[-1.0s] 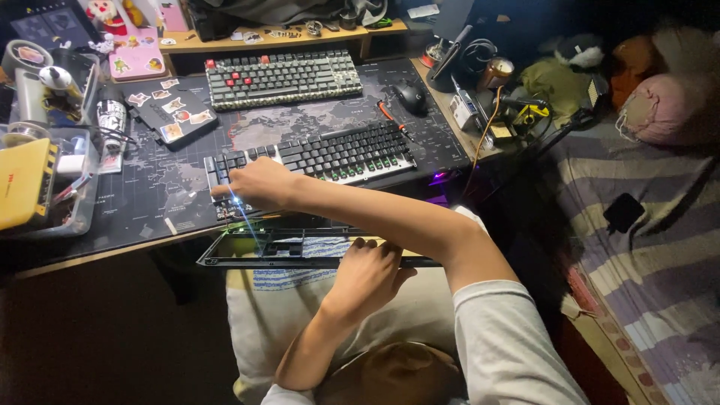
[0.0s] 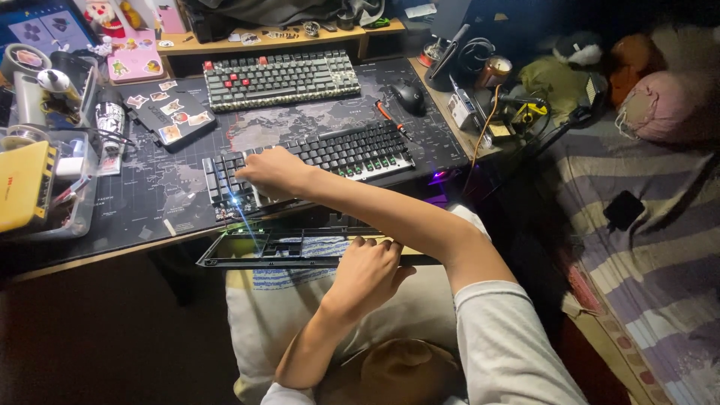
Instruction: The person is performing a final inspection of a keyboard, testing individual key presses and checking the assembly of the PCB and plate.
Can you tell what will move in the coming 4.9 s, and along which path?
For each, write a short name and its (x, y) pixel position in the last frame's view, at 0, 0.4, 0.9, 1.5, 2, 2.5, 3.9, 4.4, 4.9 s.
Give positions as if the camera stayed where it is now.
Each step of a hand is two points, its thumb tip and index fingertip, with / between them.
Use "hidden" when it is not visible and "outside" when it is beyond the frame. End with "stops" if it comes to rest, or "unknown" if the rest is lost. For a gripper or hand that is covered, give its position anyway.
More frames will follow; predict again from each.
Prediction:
right hand: (264, 178)/(244, 178) (258, 175)/(233, 178) (251, 168)/(222, 170) (252, 163)/(235, 166) (271, 162)/(256, 164) (277, 172)/(257, 160) (254, 167)/(248, 157) (270, 165)/(258, 157) (282, 154)/(272, 139)

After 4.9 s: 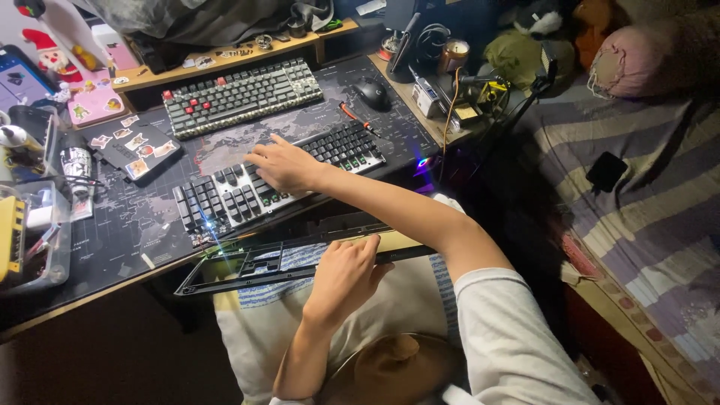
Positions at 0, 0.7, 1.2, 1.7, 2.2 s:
right hand: (258, 171)/(245, 159) (261, 168)/(264, 165) (292, 161)/(284, 152) (306, 171)/(297, 150) (328, 166)/(319, 155)

